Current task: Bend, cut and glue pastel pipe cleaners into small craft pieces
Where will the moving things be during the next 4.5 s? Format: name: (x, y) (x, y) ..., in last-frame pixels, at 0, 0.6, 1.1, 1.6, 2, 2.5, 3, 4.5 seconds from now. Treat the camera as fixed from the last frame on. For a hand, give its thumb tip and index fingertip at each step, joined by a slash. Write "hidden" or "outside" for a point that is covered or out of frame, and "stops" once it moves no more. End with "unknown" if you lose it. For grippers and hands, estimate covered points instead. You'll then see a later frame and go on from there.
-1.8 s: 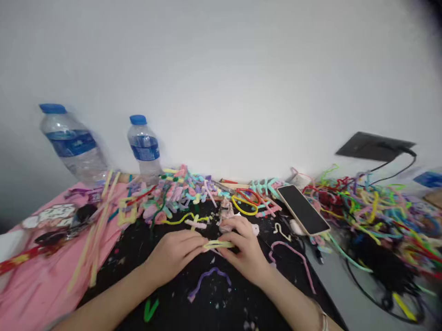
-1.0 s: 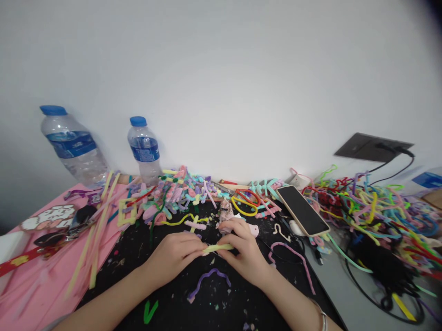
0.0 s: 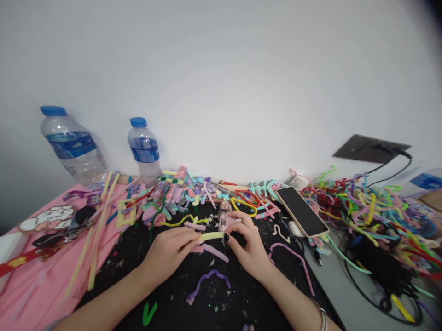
short pale yellow pipe cleaner: (211, 235) (212, 234) (213, 236) (214, 237) (215, 238) (215, 244) (215, 248) (212, 251)
left hand: (199, 238)/(201, 240) (196, 237)/(201, 237) (199, 239)/(202, 239) (199, 238)/(201, 240) (200, 239)/(203, 243) (202, 244)/(205, 247) (203, 248)/(206, 251) (205, 250)/(208, 257)
right hand: (230, 236)/(226, 235) (231, 239)/(228, 235) (231, 238)/(227, 235) (228, 241)/(224, 233) (227, 239)/(224, 237) (221, 247)/(216, 241) (219, 248)/(214, 247) (218, 251)/(214, 253)

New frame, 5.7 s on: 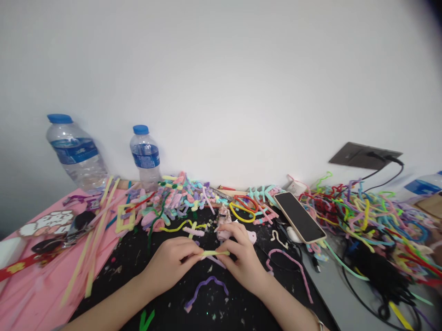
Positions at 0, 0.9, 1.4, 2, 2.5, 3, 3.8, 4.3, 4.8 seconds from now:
short pale yellow pipe cleaner: (213, 253) (211, 248) (210, 246) (211, 245) (211, 245) (210, 246) (213, 241) (210, 245) (211, 247)
left hand: (202, 251)/(203, 260) (199, 247)/(199, 255) (198, 246)/(197, 253) (196, 244)/(199, 244) (197, 245)/(200, 244) (197, 246)/(201, 247) (197, 242)/(201, 249) (199, 246)/(203, 246) (198, 244)/(201, 251)
right hand: (218, 253)/(219, 257) (219, 248)/(219, 252) (219, 247)/(220, 248) (222, 245)/(222, 247) (223, 245)/(223, 248) (225, 245)/(223, 249) (229, 240)/(226, 243) (226, 244)/(223, 247) (222, 247)/(222, 248)

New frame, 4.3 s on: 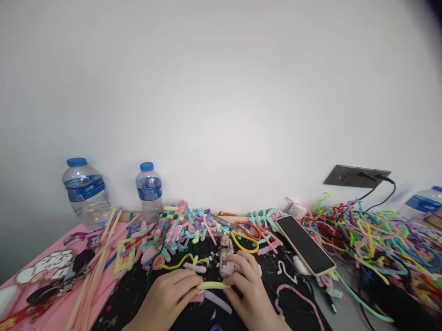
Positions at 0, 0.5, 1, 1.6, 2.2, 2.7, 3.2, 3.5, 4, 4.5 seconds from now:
short pale yellow pipe cleaner: (212, 285) (214, 287) (214, 289) (213, 288) (213, 289) (214, 283) (214, 274) (214, 273) (213, 282) (213, 285)
left hand: (200, 287)/(204, 286) (200, 285)/(202, 292) (201, 285)/(202, 296) (200, 288)/(202, 296) (200, 288)/(200, 297) (200, 284)/(203, 285) (190, 274)/(197, 277) (188, 269)/(195, 273) (199, 285)/(204, 282) (199, 285)/(200, 292)
right hand: (230, 282)/(226, 287) (226, 286)/(225, 288) (224, 290)/(221, 292) (224, 286)/(223, 292) (224, 286)/(222, 293) (226, 283)/(225, 289) (230, 276)/(229, 282) (231, 275)/(230, 281) (226, 283)/(225, 289) (223, 288)/(222, 290)

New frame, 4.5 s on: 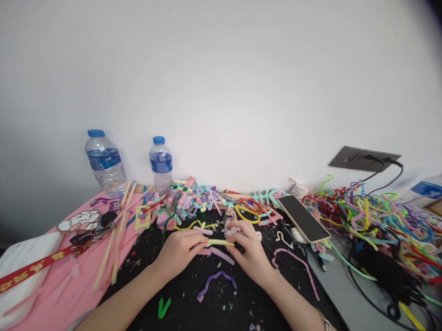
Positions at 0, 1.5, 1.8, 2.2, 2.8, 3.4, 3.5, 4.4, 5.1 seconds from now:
short pale yellow pipe cleaner: (219, 242) (217, 243) (217, 245) (217, 247) (218, 240) (218, 246) (217, 247) (217, 253) (217, 253)
left hand: (207, 241)/(208, 246) (208, 245)/(212, 243) (209, 244)/(211, 248) (209, 245)/(211, 252) (209, 244)/(214, 238) (210, 245)/(217, 243) (209, 246)/(215, 246) (214, 254)/(219, 257) (214, 254)/(210, 259)
right hand: (228, 244)/(227, 246) (228, 242)/(227, 247) (226, 245)/(226, 249) (226, 246)/(226, 251) (228, 243)/(230, 248) (225, 248)/(227, 254) (225, 249)/(226, 255) (222, 254)/(216, 254) (223, 251)/(221, 256)

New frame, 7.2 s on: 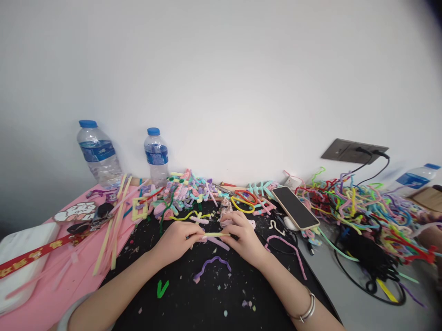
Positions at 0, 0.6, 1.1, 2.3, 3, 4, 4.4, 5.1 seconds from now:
short pale yellow pipe cleaner: (213, 234) (212, 233) (213, 231) (212, 228) (209, 233) (199, 215) stops
scissors with red and yellow handles: (236, 198) (236, 198) (236, 198) (236, 198) (236, 198) (253, 196) (244, 217) (230, 231)
left hand: (203, 233)/(205, 241) (202, 231)/(203, 239) (200, 229)/(202, 238) (200, 229)/(202, 236) (206, 234)/(212, 235) (199, 218)/(202, 218) (198, 220)/(203, 218) (197, 222)/(201, 222)
right hand: (220, 235)/(222, 239) (222, 232)/(222, 237) (222, 232)/(223, 235) (227, 228)/(227, 232) (229, 224)/(225, 223) (262, 202)/(264, 203) (244, 219)/(248, 215) (226, 241)/(235, 233)

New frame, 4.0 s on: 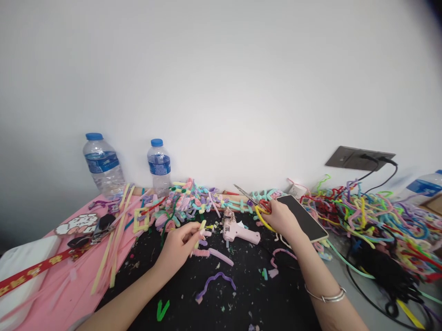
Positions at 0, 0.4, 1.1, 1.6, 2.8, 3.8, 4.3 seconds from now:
short pale yellow pipe cleaner: (202, 227) (202, 228) (201, 229) (202, 230) (194, 223) (190, 216) (189, 221)
scissors with red and yellow handles: (257, 206) (248, 229) (233, 244) (233, 245) (254, 210) stops
left hand: (202, 231)/(205, 230) (200, 232)/(205, 230) (199, 234)/(203, 234) (200, 236)/(205, 233) (191, 225)/(196, 220) (187, 219)/(191, 216) (190, 222)/(190, 225)
right hand: (266, 212)/(268, 213) (248, 231)/(252, 227) (229, 255)/(239, 246) (230, 254)/(240, 249) (267, 216)/(258, 206) (267, 221)/(263, 217) (275, 217)/(273, 212)

